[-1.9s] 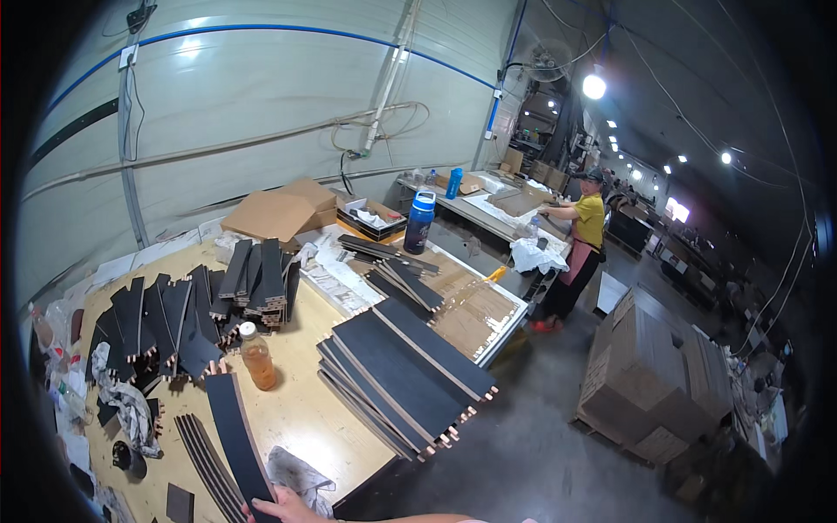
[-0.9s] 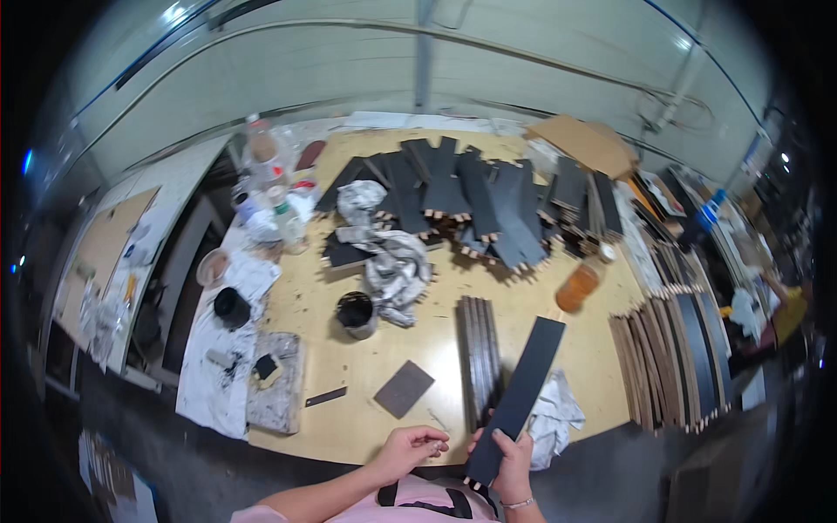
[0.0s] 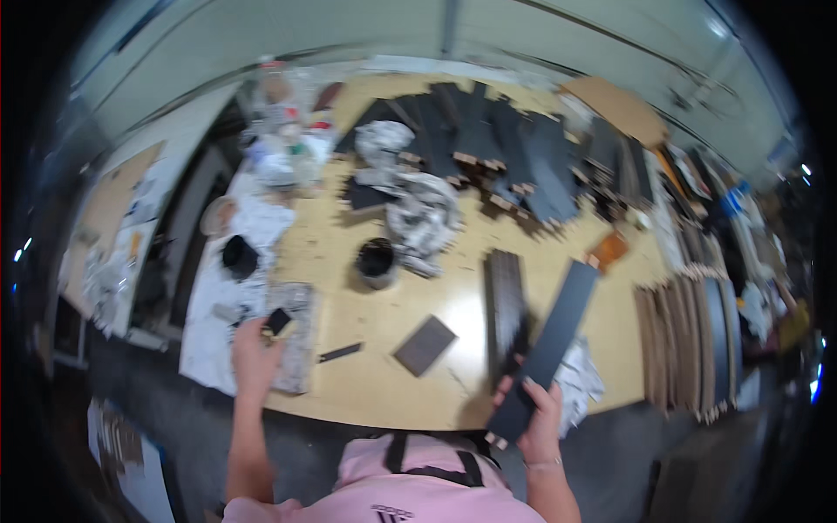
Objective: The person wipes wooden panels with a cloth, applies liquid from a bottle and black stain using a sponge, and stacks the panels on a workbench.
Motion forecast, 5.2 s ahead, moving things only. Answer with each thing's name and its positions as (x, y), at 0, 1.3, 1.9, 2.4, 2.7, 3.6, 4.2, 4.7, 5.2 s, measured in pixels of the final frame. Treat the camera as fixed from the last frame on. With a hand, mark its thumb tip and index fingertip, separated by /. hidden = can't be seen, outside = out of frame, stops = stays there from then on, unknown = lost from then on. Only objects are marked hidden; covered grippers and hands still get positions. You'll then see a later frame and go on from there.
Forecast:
black wooden panel with dowels: (547, 350) (628, 358) (625, 353) (587, 387) (579, 390) (664, 441) (648, 401) (632, 414) (623, 350)
yellow sponge with black stain: (277, 324) (536, 399) (526, 404) (285, 315) hidden hidden hidden hidden hidden
white cloth: (579, 383) (579, 383) (579, 383) (579, 383) (579, 383) (572, 398) (591, 381) (602, 258) (628, 402)
left hand: (279, 343)/(264, 319) (515, 405)/(528, 390) (507, 414)/(522, 400) (266, 305)/(277, 313) (325, 284)/(318, 270) (604, 357)/(608, 349) (598, 425)/(610, 418) (629, 303)/(631, 293) (621, 436)/(632, 423)
right hand: (526, 383)/(520, 363) (607, 372)/(599, 350) (605, 371)/(598, 354) (570, 421)/(563, 407) (535, 462)/(542, 443) (627, 472)/(622, 467) (655, 415)/(631, 414) (632, 439)/(610, 450) (639, 378)/(614, 390)

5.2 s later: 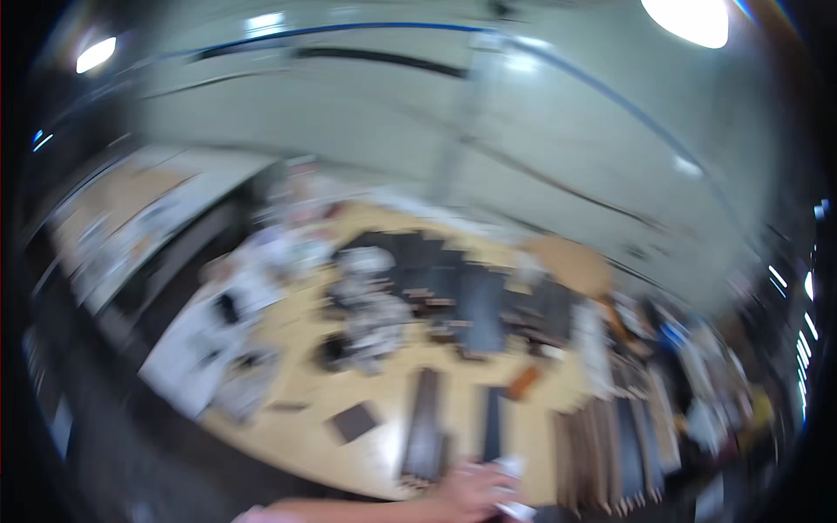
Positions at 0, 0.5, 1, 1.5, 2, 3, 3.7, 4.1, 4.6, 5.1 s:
black wooden panel with dowels: (493, 438) (509, 445) (523, 451) (536, 457) (552, 431) (617, 434) stops
white cloth: (510, 486) (509, 461) (508, 441) (507, 426) (465, 421) (429, 462) (639, 427) (636, 376) (613, 404) (623, 407)
left hand: (490, 502)/(498, 492) (578, 502)/(587, 495) (617, 495)/(624, 490) (530, 401)/(530, 401) (485, 418)/(490, 408) (446, 445)/(449, 439) (649, 423)/(660, 413) (644, 387)/(651, 383) (640, 400)/(640, 398) (646, 416)/(652, 406)
right hand: (507, 459)/(484, 468) (535, 454)/(517, 452) (573, 482)/(562, 474) (559, 485)/(537, 487) (575, 474)/(582, 459) (618, 439)/(640, 429) (628, 469)/(639, 443) (637, 465)/(646, 439) (645, 453)/(658, 430) (646, 461)/(661, 432)

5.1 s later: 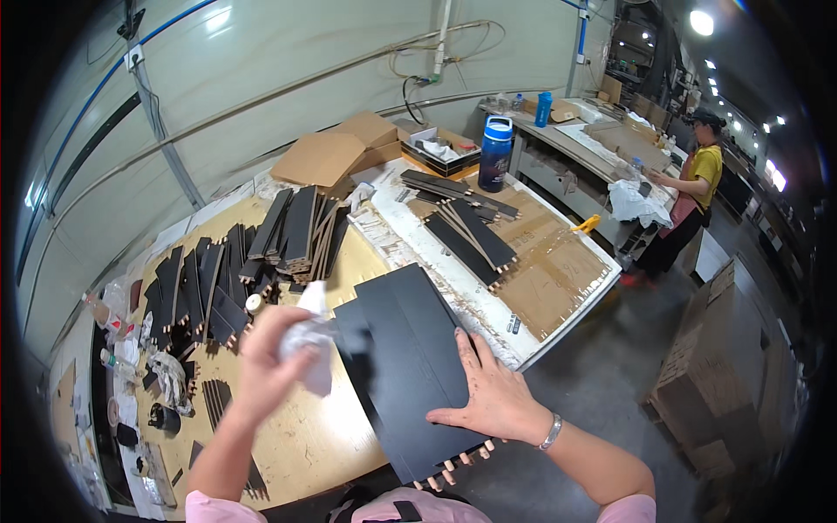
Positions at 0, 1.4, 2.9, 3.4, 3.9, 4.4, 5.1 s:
black wooden panel with dowels: hidden hidden (192, 445) (202, 455) (199, 446) (213, 444) (220, 419)
yellow sponge with black stain: (141, 465) (141, 465) (141, 465) (141, 465) (171, 463) (199, 509) hidden
white cloth: (311, 340) (326, 347) (342, 382) stops
left hand: (320, 358)/(322, 333) (313, 333)/(308, 317) (194, 502)/(196, 490) (139, 478)/(127, 467) (155, 468)/(152, 456) (192, 510)/(183, 497) (173, 468)/(161, 453)
right hand: (433, 416)/(464, 334) (402, 452)/(410, 394) (183, 456)/(183, 453) (190, 460)/(188, 458) (185, 452)/(185, 449) (199, 449)/(198, 443) (206, 449)/(203, 444)

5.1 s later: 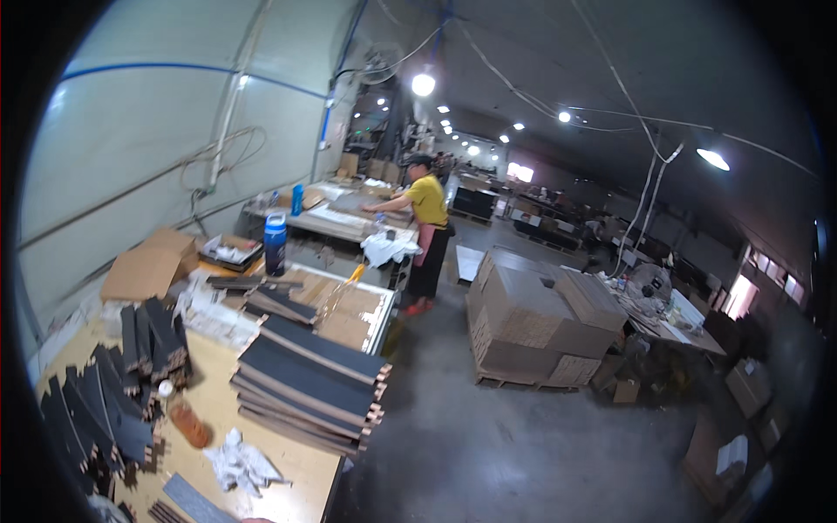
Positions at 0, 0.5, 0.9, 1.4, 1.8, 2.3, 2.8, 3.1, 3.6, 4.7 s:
black wooden panel with dowels: (209, 509) (236, 469) (262, 433) (297, 387) (268, 402) (270, 434) (316, 438) (316, 445) (331, 408) (319, 414)
yellow sponge with black stain: hidden hidden hidden (273, 437) outside (242, 512) (225, 492) (223, 420) (287, 420) (334, 425)
left hand: outside (229, 424)/(204, 409) (280, 359)/(254, 351) (266, 438)/(238, 433) outside outside/(220, 518) (233, 510)/(199, 489) (222, 439)/(203, 425) (300, 445)/(274, 434) (339, 443)/(321, 429)
right hand: outside (253, 498)/(245, 504) (276, 456)/(262, 458) (303, 400)/(303, 398) (273, 419)/(266, 406) (272, 446)/(266, 436) (330, 405)/(306, 446) (336, 445)/(319, 452) (350, 412)/(340, 413) (341, 414)/(330, 417)

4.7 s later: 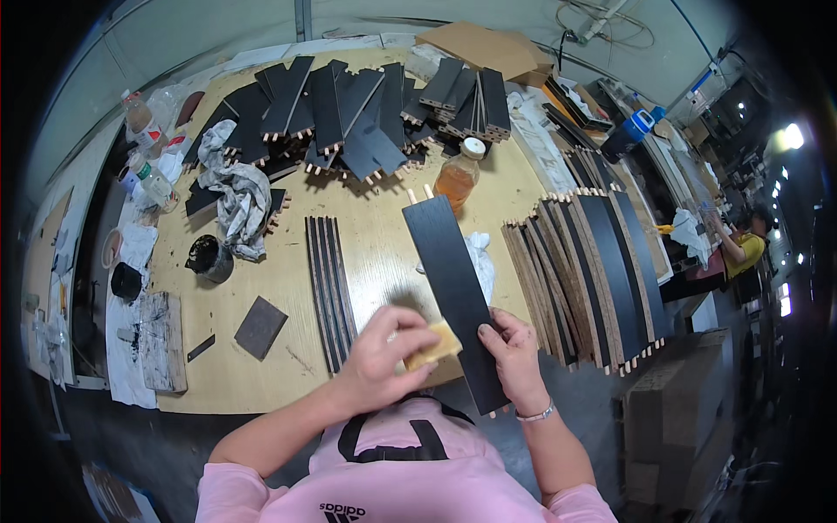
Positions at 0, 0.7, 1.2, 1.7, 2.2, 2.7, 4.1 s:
black wooden panel with dowels: (460, 303) (469, 269) (463, 282) (448, 316) (516, 331) (531, 282) (614, 266)
yellow sponge with black stain: (433, 344) (450, 411) (175, 335) (161, 341) (148, 347) stops
white cloth: (480, 265) (480, 265) (480, 265) (480, 265) (479, 272) (538, 391) (436, 359)
left hand: (425, 353)/(426, 324) (441, 420)/(451, 402) (167, 336)/(176, 335) (147, 320)/(148, 314) (471, 280)/(474, 243) (478, 402)/(510, 399) (393, 369)/(425, 353)
right hand: (476, 330)/(467, 317) (474, 284)/(465, 277) (460, 312)/(452, 309) (451, 347)/(443, 340) (531, 357)/(528, 350) (555, 311)/(550, 315) (626, 268)/(643, 234)

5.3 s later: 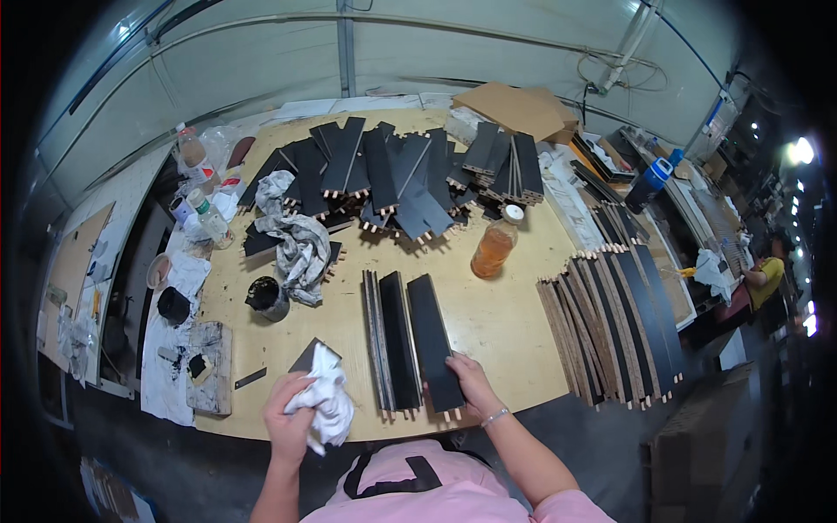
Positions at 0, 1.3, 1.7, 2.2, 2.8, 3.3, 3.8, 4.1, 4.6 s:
black wooden panel with dowels: (434, 343) (505, 328) (531, 301) (471, 326) (452, 323) (501, 332) (507, 330) (509, 327) (480, 329)
yellow sponge with black stain: (199, 367) (199, 367) (199, 367) (194, 371) (364, 371) (482, 402) (442, 385) (428, 380) (502, 424)
white cloth: (326, 399) (496, 384) (432, 314) (428, 320) stops
left hand: (316, 413)/(320, 387) (495, 389)/(502, 377) (453, 366)/(459, 344) (204, 381)/(190, 364) (343, 383)/(339, 363) (455, 415)/(470, 391) (428, 403)/(451, 391) (418, 400)/(435, 386) (482, 438)/(498, 420)
right hand: (445, 360)/(430, 362) (527, 355)/(501, 359) (547, 338)/(515, 330) (476, 365)/(458, 343) (451, 334)/(441, 327) (498, 337)/(490, 334) (505, 333)/(496, 332) (518, 331)/(490, 339) (503, 343)/(465, 359)

